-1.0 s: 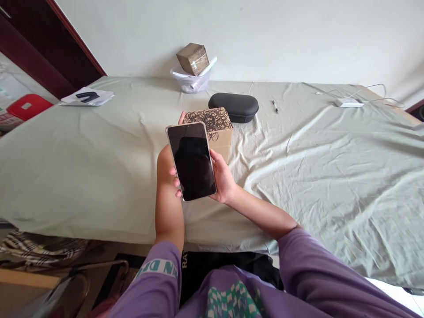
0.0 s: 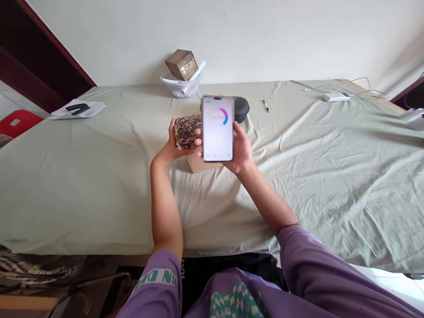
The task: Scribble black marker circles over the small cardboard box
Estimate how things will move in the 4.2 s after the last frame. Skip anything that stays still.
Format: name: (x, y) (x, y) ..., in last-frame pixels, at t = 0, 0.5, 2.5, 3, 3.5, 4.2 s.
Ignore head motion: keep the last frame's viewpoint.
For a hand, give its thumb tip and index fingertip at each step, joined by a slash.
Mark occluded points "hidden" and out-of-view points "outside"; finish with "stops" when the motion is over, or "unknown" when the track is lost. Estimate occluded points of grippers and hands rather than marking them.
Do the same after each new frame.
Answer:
cardboard box with black scribbles: (203, 138) (201, 140) (202, 121) (206, 121) (203, 120) (202, 116)
smartphone: (218, 129) (250, 125) (247, 139) (247, 139) (247, 139) hidden
right hand: (231, 120)/(205, 118) (260, 119)/(244, 119) unknown

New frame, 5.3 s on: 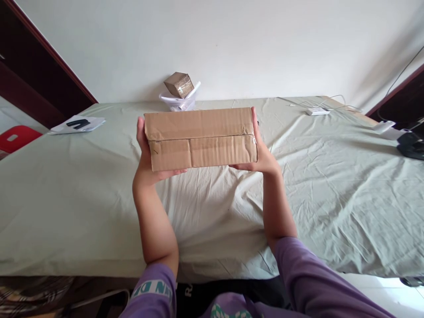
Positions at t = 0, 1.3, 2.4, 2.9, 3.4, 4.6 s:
cardboard box with black scribbles: (201, 139) (204, 139) (211, 137) (215, 144) (187, 151) (194, 156)
left hand: (185, 182)/(139, 124) (200, 177)/(156, 114) (186, 173)/(169, 110) (205, 175)/(168, 110) (178, 163)/(143, 119) (188, 161)/(166, 128)
right hand: (229, 170)/(248, 104) (218, 155)/(233, 111) unknown

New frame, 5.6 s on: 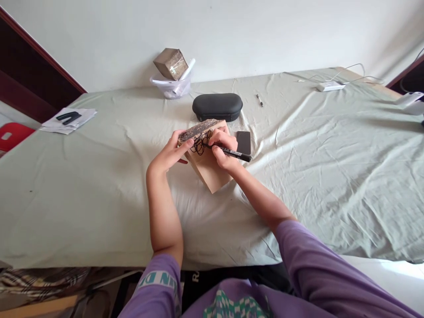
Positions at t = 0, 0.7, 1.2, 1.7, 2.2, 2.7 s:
cardboard box with black scribbles: (207, 156) (195, 147) (196, 151) stops
black marker: (233, 153) (237, 136) (221, 139) (250, 118) (251, 140) (234, 146)
black marker cap: (219, 139) (219, 139) (218, 127) (215, 105) (174, 145) (204, 153)
left hand: (196, 137)/(189, 132) (185, 149)/(172, 125) (182, 164)/(174, 127) (162, 125)/(159, 120) (158, 131)/(177, 120) (192, 139)/(206, 128)
right hand: (213, 145)/(211, 148) (225, 121)/(221, 121) (216, 151)/(211, 144) (239, 106)/(236, 108) (242, 126)/(225, 124) (208, 137)/(207, 149)

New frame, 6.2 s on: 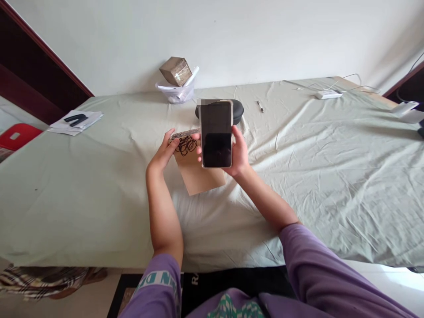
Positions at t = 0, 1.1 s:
smartphone: (217, 134) (250, 149)
right hand: (231, 120)/(203, 128) (247, 135)/(252, 132)

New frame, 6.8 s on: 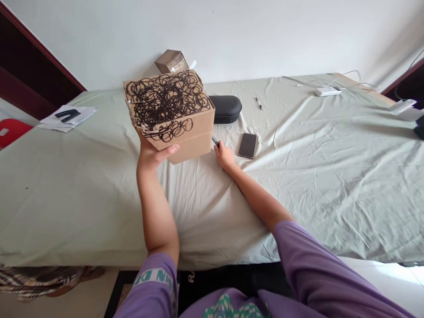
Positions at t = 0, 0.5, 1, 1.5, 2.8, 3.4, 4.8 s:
cardboard box with black scribbles: (172, 115) (171, 117) (185, 126) (213, 146) (186, 155) (195, 151) (195, 151)
black marker: (217, 144) (215, 139) (239, 121) (269, 137) (225, 146) (247, 133) (245, 136)
black marker cap: hidden hidden (217, 155) hidden (215, 154) (221, 118) (208, 140)
left hand: (180, 148)/(151, 114) (177, 149)/(156, 117) (185, 149)/(167, 119) (197, 167)/(189, 128) (177, 170)/(163, 128) (193, 154)/(175, 112) (218, 145)/(218, 128)
right hand: (215, 146)/(215, 147) (215, 145)/(214, 146) (231, 124)/(225, 120) (234, 124)/(235, 131) (217, 149)/(215, 146) (221, 127)/(230, 116) (222, 122)/(208, 123)

